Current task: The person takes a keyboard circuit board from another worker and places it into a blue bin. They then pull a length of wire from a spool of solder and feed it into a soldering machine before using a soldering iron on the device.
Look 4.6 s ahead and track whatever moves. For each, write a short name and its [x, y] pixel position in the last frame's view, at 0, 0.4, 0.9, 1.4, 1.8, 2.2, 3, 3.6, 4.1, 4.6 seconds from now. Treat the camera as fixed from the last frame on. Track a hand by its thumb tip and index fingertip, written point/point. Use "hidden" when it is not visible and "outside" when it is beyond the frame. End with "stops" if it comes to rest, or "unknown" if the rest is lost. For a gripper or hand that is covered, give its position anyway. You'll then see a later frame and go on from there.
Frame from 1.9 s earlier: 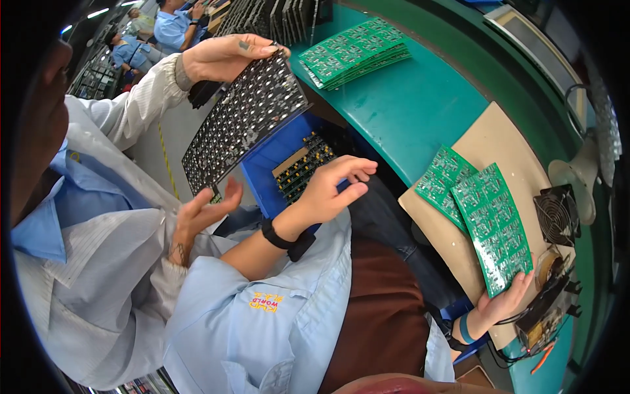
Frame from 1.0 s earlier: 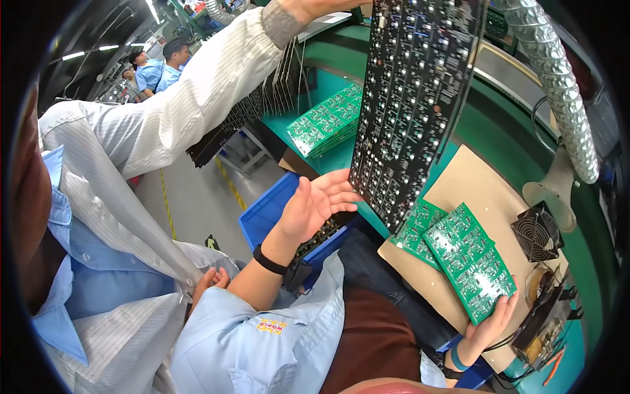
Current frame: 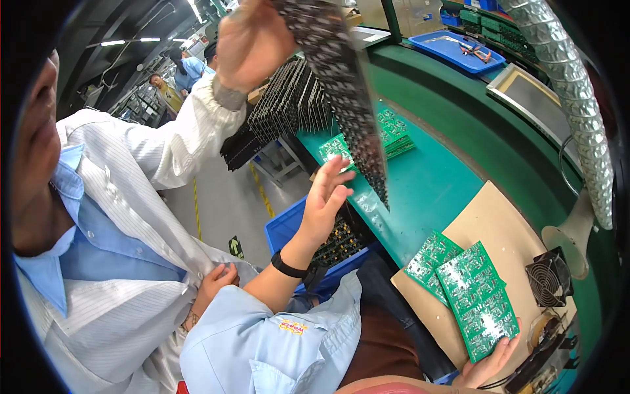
black keyboard circuit board: [343, 89] [343, 89] [343, 89] [390, 102] [356, 120] [334, 135] [325, 141] [296, 173] hidden hidden
left hand: [345, 184]/[346, 160] [301, 179]/[319, 157] [363, 244]/[321, 137] [421, 214]/[351, 138] [413, 217]/[345, 145] [399, 213]/[330, 148] [393, 213]/[323, 159] [384, 209]/[358, 164] [390, 205]/[353, 157] [382, 200]/[350, 154]
right hand: [503, 341]/[514, 326] [490, 344]/[506, 333] [512, 336]/[520, 317] [513, 335]/[521, 316] unknown

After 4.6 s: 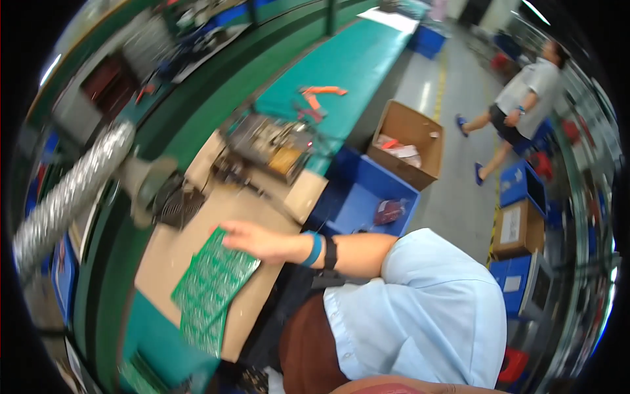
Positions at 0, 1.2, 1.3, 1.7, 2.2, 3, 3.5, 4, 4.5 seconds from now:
black keyboard circuit board: hidden hidden hidden hidden hidden hidden outside outside [178, 363]
right hand: [225, 239]/[210, 227] [230, 220]/[217, 195] [229, 220]/[216, 196] [228, 233]/[209, 218] [228, 253]/[209, 243] unknown

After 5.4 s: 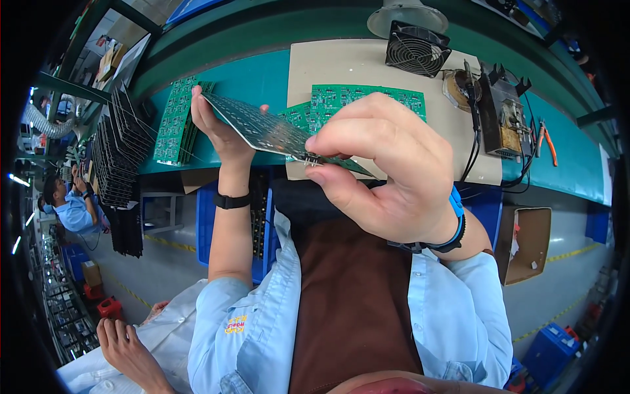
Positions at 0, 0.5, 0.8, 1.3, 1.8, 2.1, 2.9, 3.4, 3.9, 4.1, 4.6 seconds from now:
black keyboard circuit board: [268, 133] [291, 122] [293, 103] [307, 94] [315, 79] [321, 69] [300, 116] [260, 101] [250, 109] [248, 107] [258, 91]
left hand: [262, 109]/[198, 90] [261, 102]/[200, 93] [254, 107]/[204, 85] [259, 125]/[215, 90] [311, 157]/[289, 130] [361, 184]/[366, 156] [398, 168]/[380, 86] [373, 125]/[350, 64] [360, 121]/[346, 68] [356, 118]/[345, 70] [336, 119]/[325, 76]
right hand: [318, 159]/[319, 139] [345, 140]/[350, 120] [364, 127]/[376, 102] [383, 99]/[398, 74] [444, 89]/[451, 69] [494, 103]/[502, 80] [434, 116]/[432, 92] [389, 89]/[396, 71] [377, 87]/[386, 69] [372, 89]/[382, 74] [371, 94]/[381, 80]

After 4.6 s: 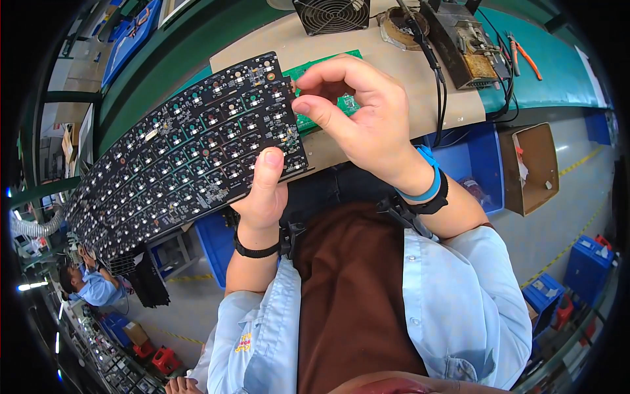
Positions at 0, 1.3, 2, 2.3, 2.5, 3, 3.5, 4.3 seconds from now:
black keyboard circuit board: [182, 163] [189, 122] [141, 187] [113, 165] [252, 35] [207, 36] [224, 31] [223, 35]
left hand: [271, 148]/[244, 103] [277, 133]/[252, 82] [245, 155]/[216, 133] [229, 130]/[210, 113] [199, 114]/[178, 86] [147, 106]/[131, 82] [168, 76]/[157, 59] [173, 83]/[159, 65]
right hand: [297, 105]/[301, 84] [379, 78]/[381, 63] [329, 107]/[304, 58] [347, 100]/[332, 60] [356, 100]/[342, 61] [380, 121]/[365, 87] [393, 128]/[379, 95] [391, 121]/[381, 89]

